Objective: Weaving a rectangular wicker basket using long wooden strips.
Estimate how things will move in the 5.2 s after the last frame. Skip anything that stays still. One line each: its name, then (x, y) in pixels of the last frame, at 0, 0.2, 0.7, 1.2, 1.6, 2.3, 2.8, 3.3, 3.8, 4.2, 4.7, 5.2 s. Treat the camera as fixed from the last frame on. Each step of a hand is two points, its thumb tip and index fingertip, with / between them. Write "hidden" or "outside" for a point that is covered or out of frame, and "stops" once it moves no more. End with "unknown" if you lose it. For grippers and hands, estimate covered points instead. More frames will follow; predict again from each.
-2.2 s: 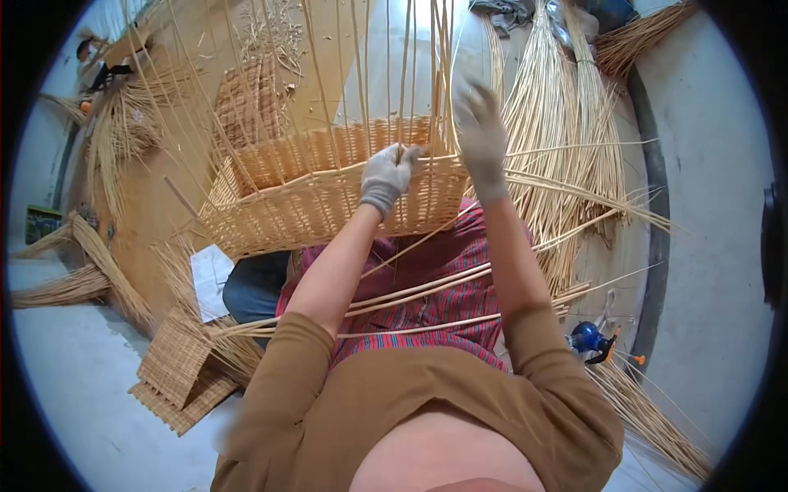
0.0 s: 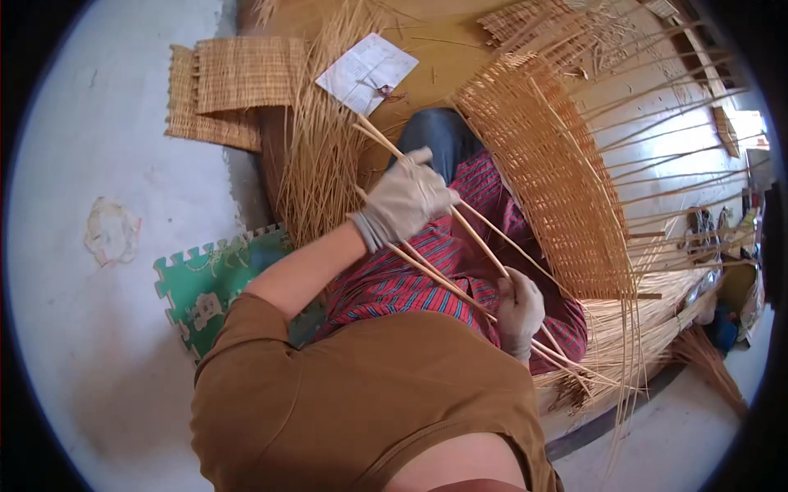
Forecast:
rectangular wicker basket: (544, 178) (544, 178) (555, 172) (554, 169) (553, 176) (551, 164) (554, 172) (553, 172) (550, 166) (545, 166) (541, 165) (537, 165)
long wicker strip: (474, 236) (524, 219) (594, 199) (596, 205) (601, 203) (617, 41) (590, 174) (623, 229) (631, 137) (612, 215) (617, 254) (664, 180)
left hand: (447, 214)/(453, 208) (501, 201)/(505, 196) (489, 51)/(499, 37) (484, 59)/(492, 47) (533, 78)/(520, 70) (537, 94)/(524, 95) (548, 107)/(529, 99) (573, 108)/(565, 89) (582, 139)/(558, 141) (580, 156)/(561, 134) (605, 173)/(595, 156) (600, 181)/(581, 179)
right hand: (502, 278)/(507, 267) (518, 263)/(523, 244) (600, 206)/(601, 208) (583, 175)/(580, 178) (582, 171)/(580, 175) (623, 35)/(638, 33) (621, 192)/(602, 181) (616, 207)/(622, 212) (654, 123)/(679, 126) (642, 234)/(628, 226) (630, 270)/(631, 266) (684, 198)/(701, 195)

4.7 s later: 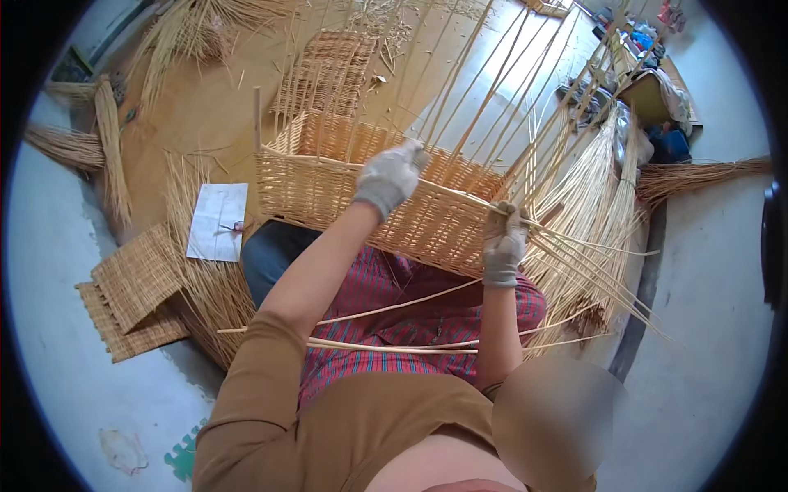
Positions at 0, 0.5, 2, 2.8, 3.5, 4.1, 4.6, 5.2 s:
rectangular wicker basket: (382, 194) (381, 195) (381, 191) (391, 199) (403, 201) stops
long wicker strip: (495, 208) (477, 112) (552, 239) (549, 235) hidden hidden hidden hidden
long wicker strip: (394, 349) (394, 349) (394, 349) (394, 349) (385, 327) (397, 274) (345, 315) (344, 318)
left hand: (420, 160)/(403, 154) (426, 168)/(413, 180) (477, 183)/(461, 181) (519, 206)/(512, 200) (345, 331)/(346, 318) (272, 297)/(273, 288) (238, 173)/(228, 155) (295, 173)/(295, 145)
right hand: (518, 209)/(517, 205) (504, 109)/(518, 88) (561, 232)/(560, 222) (546, 213)/(554, 200) (431, 346)/(429, 337) (447, 309)/(445, 303) (260, 274)/(248, 262) (237, 220)/(227, 211)

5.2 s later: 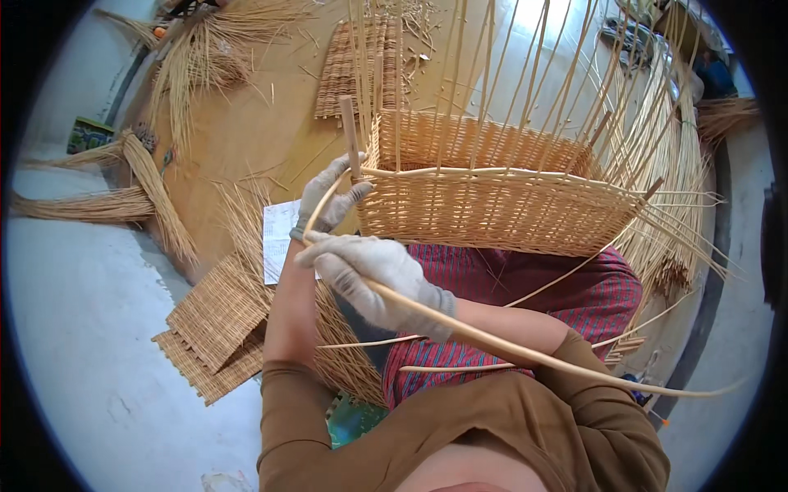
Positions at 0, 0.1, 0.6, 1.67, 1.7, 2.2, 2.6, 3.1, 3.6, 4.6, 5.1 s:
long wicker strip: (443, 320) (443, 346) (450, 344) (534, 176) (534, 175) (505, 268) (363, 13) (529, 171) (561, 192) (464, 22) (589, 168)
left hand: (370, 187)/(360, 156) (372, 192)/(363, 156) (329, 119)/(362, 147) (392, 176)/(362, 155) (392, 176)/(361, 155) (392, 180)/(361, 157) (391, 163)/(358, 160) (379, 146)/(354, 154) (376, 142)/(350, 147) (427, 151)/(411, 160) (441, 149)/(415, 156)
right hand: (326, 274)/(310, 264) (324, 279)/(313, 273) (348, 303)/(360, 300) (462, 162)/(475, 167) (462, 162)/(475, 167) (452, 213)/(454, 218) (383, 70)/(383, 8) (508, 160)/(502, 153) (477, 183)/(473, 175) (457, 53)/(475, 5) (554, 168)/(552, 164)

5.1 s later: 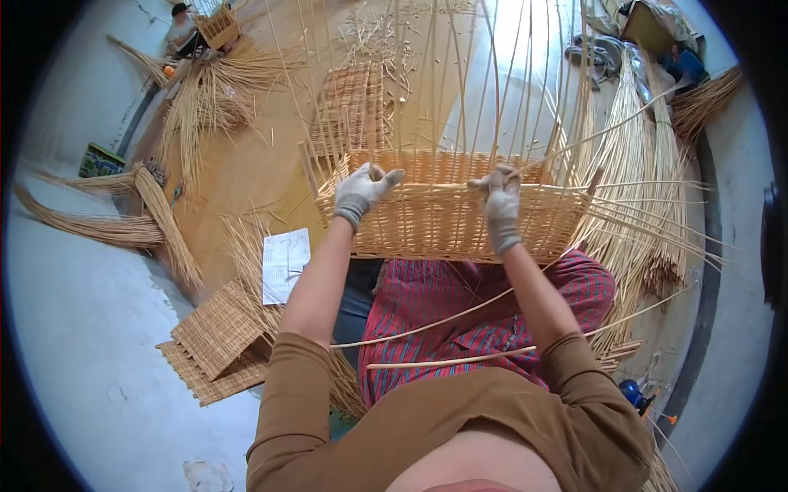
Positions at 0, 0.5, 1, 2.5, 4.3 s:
rectangular wicker basket: (449, 207) (452, 208) (450, 210) (453, 205) (452, 224)
long wicker strip: (523, 169) (549, 187) (493, 120) (581, 195) hidden
left hand: (398, 174)/(381, 183) (446, 182)/(433, 193) (443, 177)/(438, 191) (486, 174)/(480, 173) (275, 201)/(298, 216)
right hand: (493, 175)/(492, 172) (513, 170)/(516, 165) (497, 130)/(499, 108) (574, 189)/(575, 182) (487, 256)/(463, 248)

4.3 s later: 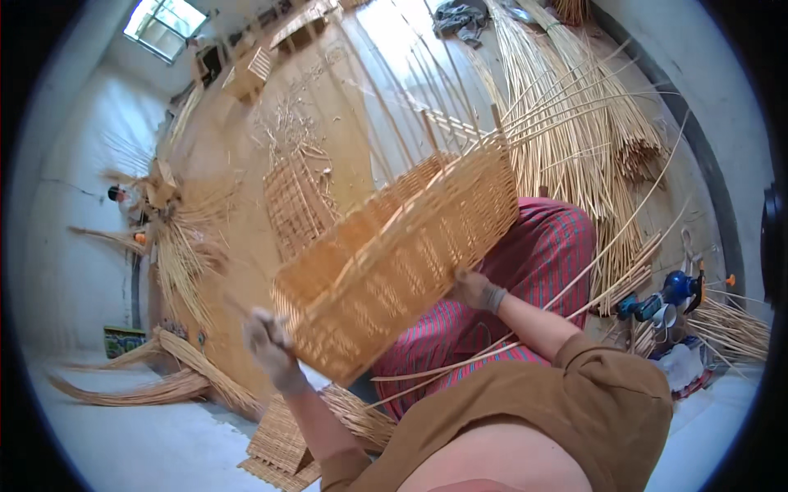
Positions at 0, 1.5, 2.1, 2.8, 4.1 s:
rectangular wicker basket: (394, 258) (401, 235) stops
thin wicker strip: (542, 310) (550, 289) (503, 239) (571, 149) (656, 202)
thick tapered wicker strip: (499, 351) (499, 351) (499, 351) (514, 308) (522, 319)
left hand: (245, 317)/(266, 319) (451, 302)/(441, 280) (445, 296)/(446, 283) (458, 346)/(455, 334) (495, 338)/(499, 337)
right hand: (456, 260)/(434, 265) (491, 339)/(496, 331) (493, 244)/(481, 244) (557, 177)/(553, 178) (551, 160)/(553, 159)

